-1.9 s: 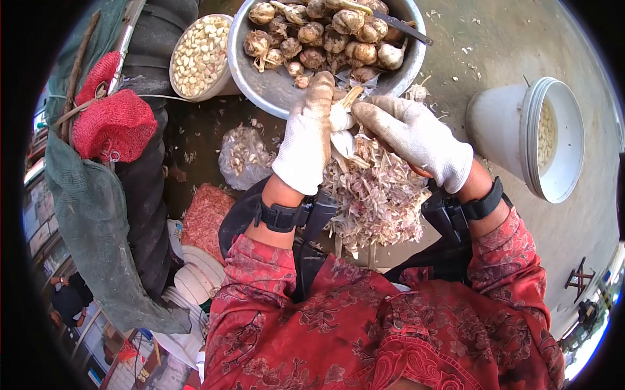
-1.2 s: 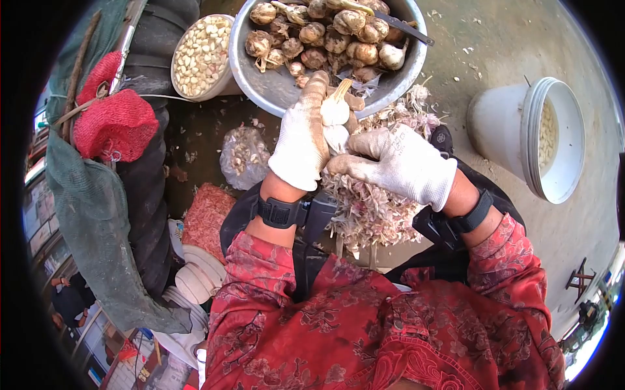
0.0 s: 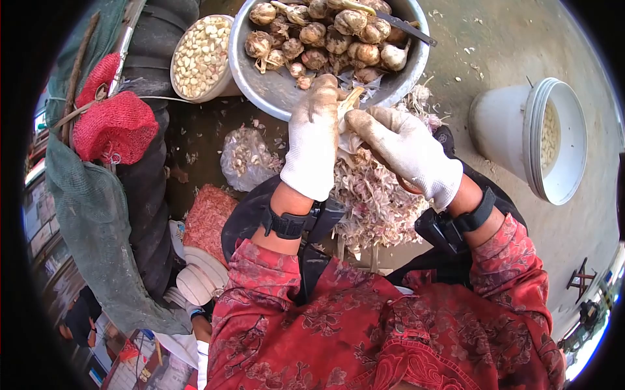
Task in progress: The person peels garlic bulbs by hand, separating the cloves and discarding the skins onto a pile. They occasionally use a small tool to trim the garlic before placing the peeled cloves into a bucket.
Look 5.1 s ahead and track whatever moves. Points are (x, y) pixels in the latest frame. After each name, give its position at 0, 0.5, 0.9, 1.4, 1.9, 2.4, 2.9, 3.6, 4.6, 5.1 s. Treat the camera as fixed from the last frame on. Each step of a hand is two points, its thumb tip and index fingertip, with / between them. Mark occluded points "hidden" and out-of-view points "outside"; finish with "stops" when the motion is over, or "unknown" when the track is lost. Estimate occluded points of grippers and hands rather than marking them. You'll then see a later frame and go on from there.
white garlic bulb with stem: (345, 116) (346, 117) (338, 115) (343, 120) (347, 120) (356, 119) (352, 118) (340, 111) (326, 105) (300, 166)
small cutting tool with orange loop handle: (391, 170) (393, 169) (394, 168) (396, 167) (391, 166) (397, 179) (390, 163) (380, 142) hidden hidden
left hand: (329, 88)/(344, 91) (329, 85)/(353, 96) (323, 84)/(342, 90) (325, 88)/(339, 84) (329, 90)/(344, 92) (347, 88)/(350, 101) (342, 91)/(350, 86) (322, 82)/(343, 90) (307, 85)/(322, 75) (267, 137)/(300, 129)
right hand: (352, 118)/(346, 129) (348, 138)/(346, 139) (357, 129)/(366, 128) (358, 117)/(352, 124) (357, 118)/(352, 135) (366, 115)/(373, 153) (347, 134)/(352, 142) (360, 163)/(354, 135) (352, 181)/(362, 172) (367, 198)/(378, 184)

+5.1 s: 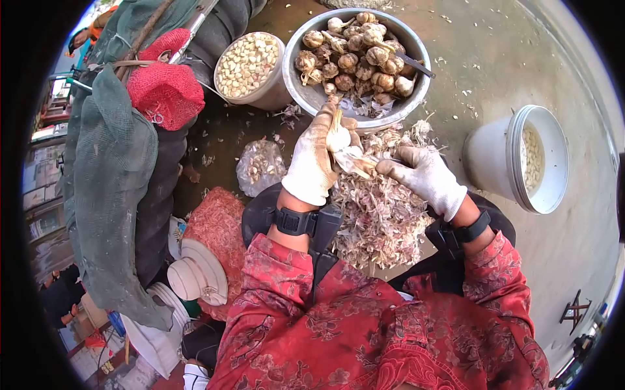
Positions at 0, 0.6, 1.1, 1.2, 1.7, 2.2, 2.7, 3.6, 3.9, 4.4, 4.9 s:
white garlic bulb with stem: (338, 138) (332, 252) (328, 321) (332, 326) (356, 340) (352, 312) (341, 295) (361, 305) (360, 302) (349, 288) (354, 293)
left hand: (319, 112)/(341, 113) (310, 210)/(345, 232) (319, 290)/(343, 306) (324, 298)/(348, 313) (356, 340)/(374, 316) (351, 294)/(367, 299) (331, 284)/(357, 284) (354, 292)/(368, 275) (352, 287)/(366, 274) (345, 274)/(368, 278) (349, 272)/(363, 269)
right hand: (382, 170)/(389, 168) (360, 260)/(359, 241) (345, 336)/(347, 312) (344, 339)/(339, 308) (367, 349)/(358, 336) (353, 335)/(354, 315) (345, 333)/(353, 311) (360, 325)/(355, 310) (357, 324)/(357, 311) (363, 311)/(365, 291) (371, 309)/(367, 285)

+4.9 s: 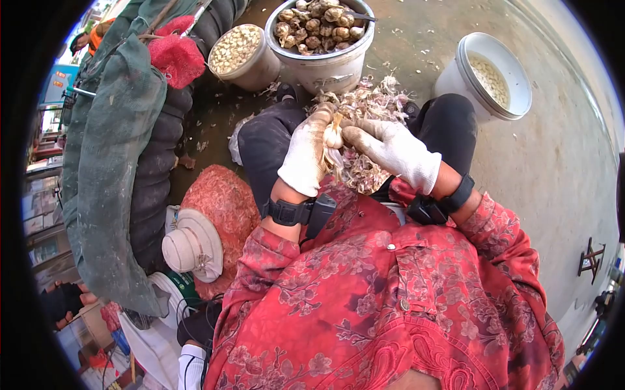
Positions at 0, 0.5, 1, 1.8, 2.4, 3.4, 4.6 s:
left hand: (323, 110)/(336, 110) (326, 106)/(347, 116) (329, 104)/(347, 112) (325, 105)/(348, 116) (324, 109)/(339, 121) (320, 106)/(343, 121) (335, 112)/(351, 128)
right hand: (349, 135)/(344, 130) (346, 129)/(338, 137) (342, 122)/(336, 130) (341, 158)/(342, 149) (349, 137)/(343, 131) (348, 176)/(348, 165) (342, 145)/(340, 156)

